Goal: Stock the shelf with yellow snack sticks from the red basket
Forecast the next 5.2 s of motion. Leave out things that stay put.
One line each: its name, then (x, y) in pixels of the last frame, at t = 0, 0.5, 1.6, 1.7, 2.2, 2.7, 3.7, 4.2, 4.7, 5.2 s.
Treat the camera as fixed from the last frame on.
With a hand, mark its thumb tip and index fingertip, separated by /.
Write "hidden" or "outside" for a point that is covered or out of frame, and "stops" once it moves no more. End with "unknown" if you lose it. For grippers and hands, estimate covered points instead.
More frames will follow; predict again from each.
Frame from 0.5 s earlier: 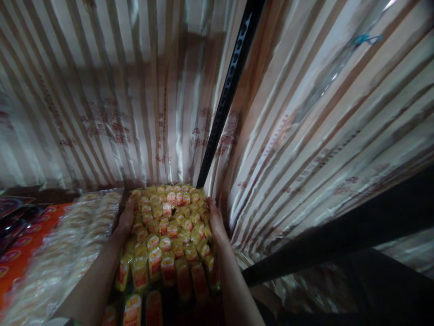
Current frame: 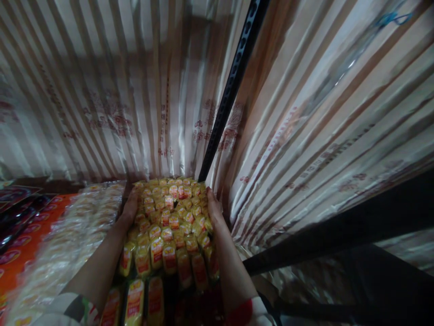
bunch of yellow wrapped snack sticks: (169, 223) (170, 225) (178, 222) (177, 223) (178, 222) (178, 219) stops
right hand: (210, 190)/(204, 188) (210, 199)/(209, 192) (213, 218)/(209, 207) (213, 218)/(209, 207) (213, 219)/(209, 208) (213, 219)/(208, 208) (185, 197)/(180, 199) stops

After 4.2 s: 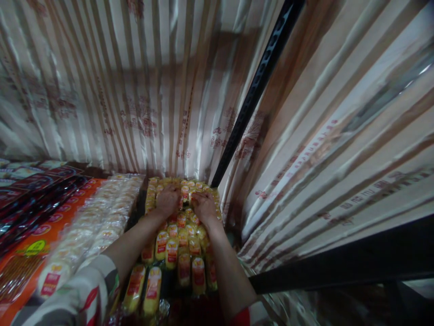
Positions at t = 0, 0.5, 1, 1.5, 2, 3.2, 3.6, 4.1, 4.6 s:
left hand: (179, 196)/(178, 196) (177, 193)/(179, 192) (181, 193)/(184, 192) (181, 194)/(184, 194) (179, 196)/(182, 198) (173, 208)/(176, 210) (174, 209)/(176, 210) (175, 205)/(175, 208) (177, 194)/(179, 195)
right hand: (195, 201)/(190, 201) (195, 200)/(190, 201) (195, 202)/(189, 201) (193, 208)/(184, 203) (191, 208)/(183, 203) (181, 195)/(183, 193) (182, 194)/(180, 195) (190, 191)/(188, 192) (192, 191)/(190, 191)

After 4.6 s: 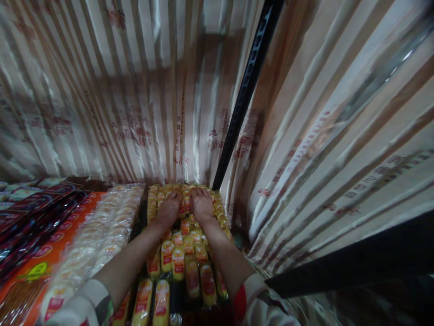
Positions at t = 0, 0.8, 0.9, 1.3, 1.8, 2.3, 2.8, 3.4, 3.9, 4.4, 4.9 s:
left hand: (179, 201)/(181, 202) (181, 207)/(182, 208) (181, 208)/(183, 208) (179, 204)/(182, 204) (178, 202)/(183, 200) (180, 202)/(183, 202) (180, 201)/(181, 200) (181, 202)/(181, 201) (184, 211)/(187, 210) (183, 212)/(186, 213) (191, 211)/(191, 214)
right hand: (193, 196)/(192, 196) (195, 197)/(193, 196) (195, 197)/(193, 196) (195, 197)/(193, 196) (195, 197)/(193, 196) (195, 197)/(192, 194) (194, 197)/(192, 198) (194, 196)/(192, 197) (192, 196)/(192, 196) (207, 215)/(203, 212) (210, 222)/(206, 216)

